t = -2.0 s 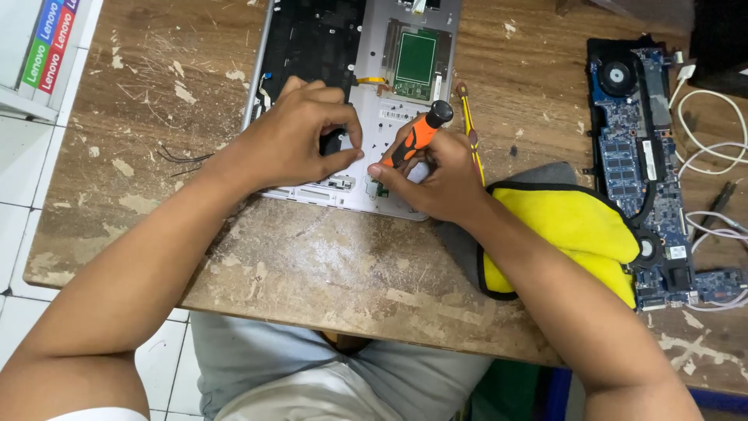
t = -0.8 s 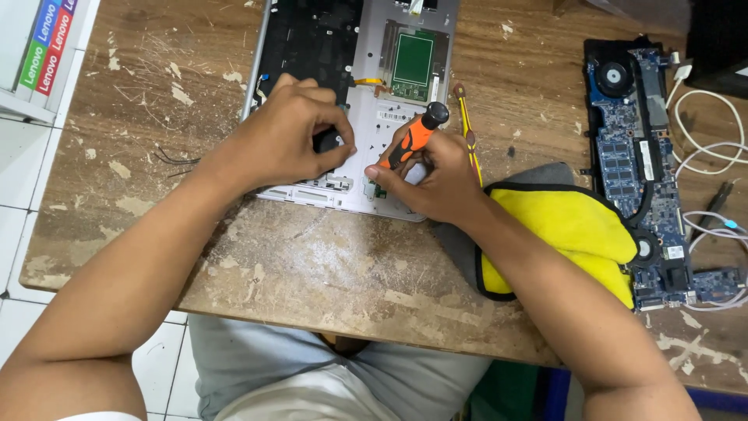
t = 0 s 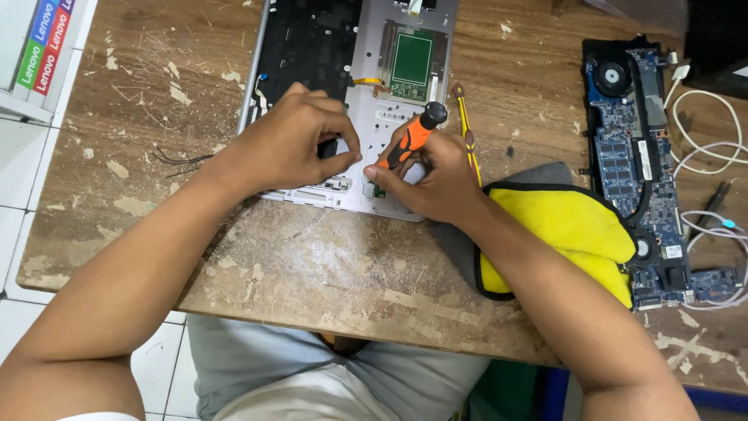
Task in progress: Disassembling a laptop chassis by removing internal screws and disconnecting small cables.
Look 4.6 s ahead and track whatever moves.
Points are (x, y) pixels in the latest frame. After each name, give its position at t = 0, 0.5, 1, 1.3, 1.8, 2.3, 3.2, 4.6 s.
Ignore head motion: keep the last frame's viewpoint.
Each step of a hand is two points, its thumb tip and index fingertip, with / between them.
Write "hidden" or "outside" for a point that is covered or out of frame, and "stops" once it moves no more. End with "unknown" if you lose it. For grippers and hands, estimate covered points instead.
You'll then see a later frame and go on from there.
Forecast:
orange and black screwdriver: (409, 140) (409, 141) (409, 141) (410, 141) (408, 142) (408, 142) (398, 151) (383, 166)
left hand: (357, 167)/(356, 157) (350, 159)/(351, 157) (352, 160)/(353, 157) (360, 174)/(357, 168) (353, 155)/(348, 144) (360, 159)/(353, 151) (351, 233)/(366, 178) (357, 210)/(371, 145)
right hand: (368, 171)/(389, 162) (379, 166)/(392, 155) (380, 167)/(393, 156) (369, 172)/(391, 162) (367, 173)/(393, 165) (368, 172)/(389, 163) (363, 191)/(382, 179) (359, 189)/(357, 186)

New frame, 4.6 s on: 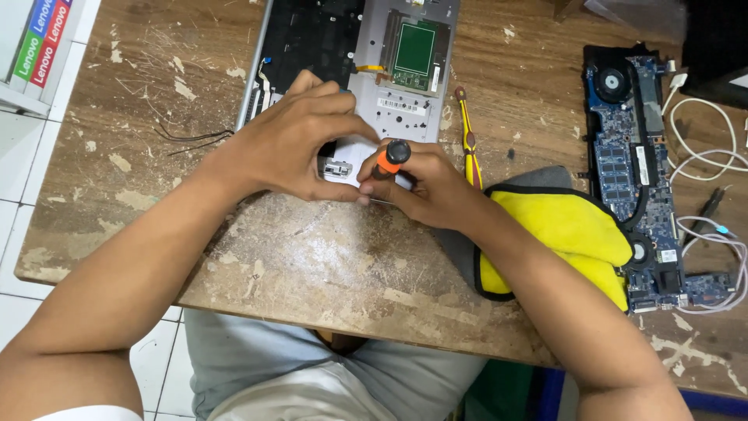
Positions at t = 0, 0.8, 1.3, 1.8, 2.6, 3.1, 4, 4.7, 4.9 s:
orange and black screwdriver: (387, 165) (389, 152) (390, 155) (389, 153) (383, 154) (384, 163) (386, 154) (374, 147) (381, 148)
left hand: (359, 208)/(374, 144) (379, 151)/(398, 136) (380, 147)/(399, 134) (405, 183)/(409, 144) (386, 189)/(408, 142) (377, 193)/(413, 153) (374, 154)/(393, 140) (381, 164)/(383, 127) (375, 149)/(391, 134)
right hand: (362, 187)/(361, 184) (361, 179)/(387, 169) (370, 178)/(378, 164) (366, 164)/(376, 158) (360, 154)/(387, 160) (355, 177)/(370, 175) (364, 177)/(384, 162) (375, 169)/(368, 155) (369, 181)/(369, 157)

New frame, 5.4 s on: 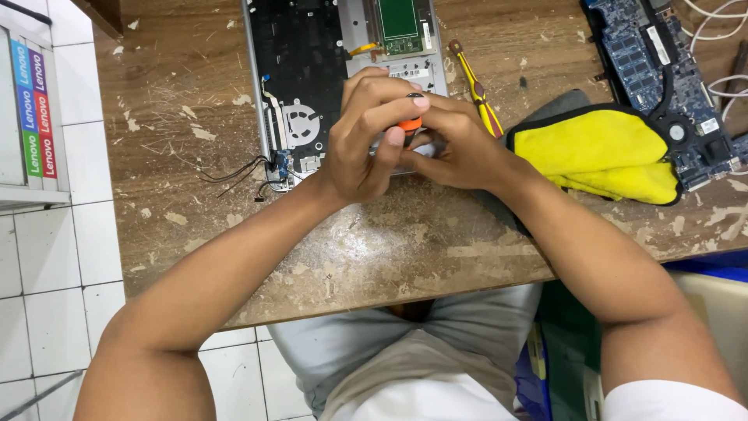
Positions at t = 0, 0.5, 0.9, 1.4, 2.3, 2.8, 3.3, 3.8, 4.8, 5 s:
left hand: (395, 131)/(421, 105) (398, 131)/(426, 108) (402, 133)/(429, 106) (403, 131)/(426, 100) (399, 133)/(430, 90) (402, 134)/(431, 91) (423, 139)/(420, 108) (418, 130)/(426, 100) (412, 132)/(431, 103) (406, 130)/(428, 100)
right hand: (391, 149)/(392, 128) (395, 152)/(400, 125) (393, 148)/(398, 124) (401, 146)/(405, 127) (408, 148)/(397, 140) (408, 146)/(399, 128) (601, 409)/(557, 364) (486, 301)/(477, 303) (496, 242)/(482, 241) (500, 235)/(486, 233)

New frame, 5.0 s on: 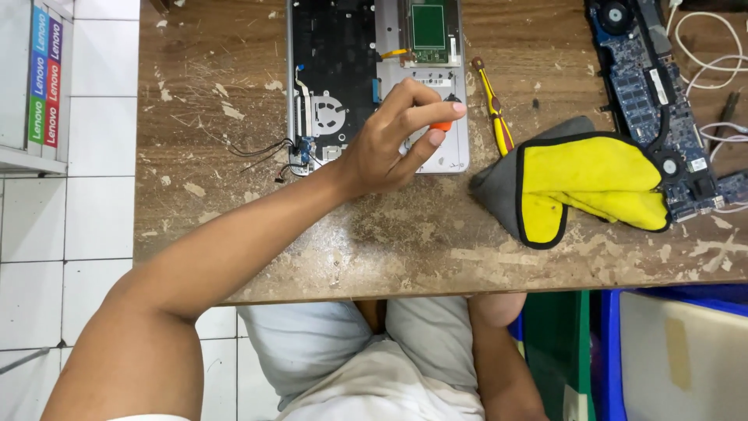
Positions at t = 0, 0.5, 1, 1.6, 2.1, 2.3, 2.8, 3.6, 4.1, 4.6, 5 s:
left hand: (438, 133)/(463, 108) (435, 135)/(467, 112) (434, 130)/(466, 103) (441, 136)/(465, 114) (449, 139)/(467, 99) (454, 133)/(475, 92) (454, 136)/(472, 98) (461, 143)/(474, 104) (453, 137)/(471, 95) stops
right hand: (497, 254)/(484, 250) (514, 254)/(499, 244) (554, 275)/(541, 257) (585, 253)/(594, 295) (428, 132)/(437, 112) (436, 129)/(440, 113) (442, 134)/(438, 123) (429, 144)/(435, 115) (435, 135)/(439, 111) (436, 137)/(434, 126) (434, 136)/(435, 103)

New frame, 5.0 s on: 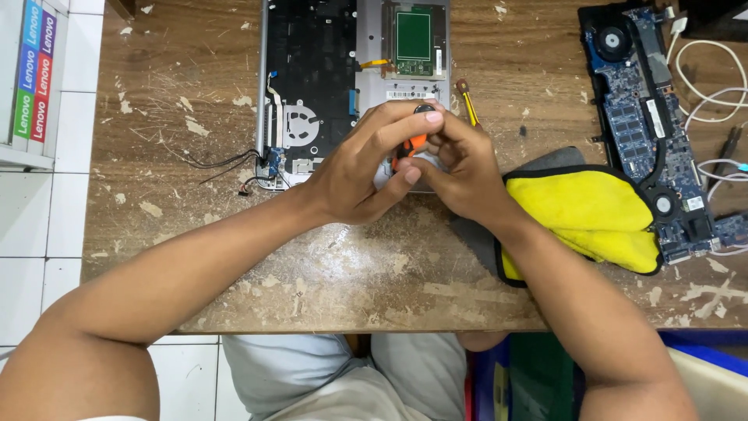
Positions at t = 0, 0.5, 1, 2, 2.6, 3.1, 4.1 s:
right hand: (403, 162)/(405, 127) (408, 162)/(394, 154) (409, 158)/(394, 154) (407, 165)/(397, 153) (401, 170)/(395, 160) (406, 164)/(398, 156) (402, 167)/(402, 157)

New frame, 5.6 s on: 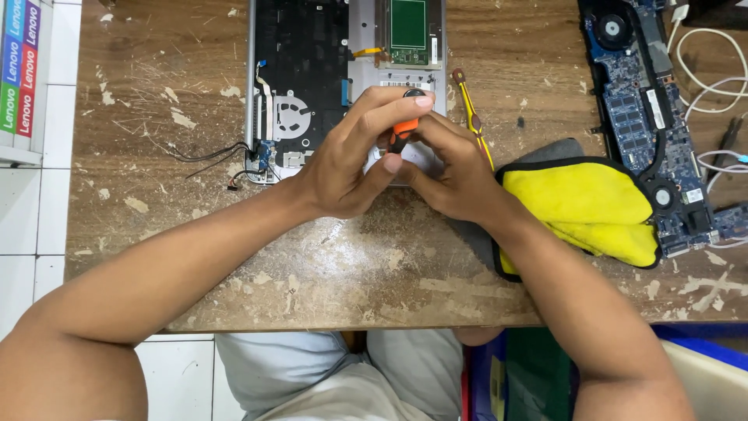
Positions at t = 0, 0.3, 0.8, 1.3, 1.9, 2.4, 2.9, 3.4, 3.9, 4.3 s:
orange and black screwdriver: (403, 129) (403, 130) (405, 135) (402, 137) (408, 133) (403, 134) (404, 132) (409, 135) (411, 134) (440, 109)
left hand: (392, 160)/(422, 104) (396, 160)/(420, 105) (395, 164)/(424, 113) (395, 146)/(424, 113) (399, 145)/(418, 101) (399, 148)/(421, 105) (401, 145)/(421, 106) (408, 146)/(426, 113) (408, 148)/(416, 101) (408, 148)/(420, 77)
right hand: (388, 159)/(388, 139) (395, 160)/(383, 148) (392, 162)/(387, 152) (398, 160)/(392, 148) (403, 155)/(398, 138) (401, 156)/(395, 134) (403, 153)/(392, 134) (409, 148)/(395, 139) (406, 155)/(396, 128) (430, 135)/(433, 99)

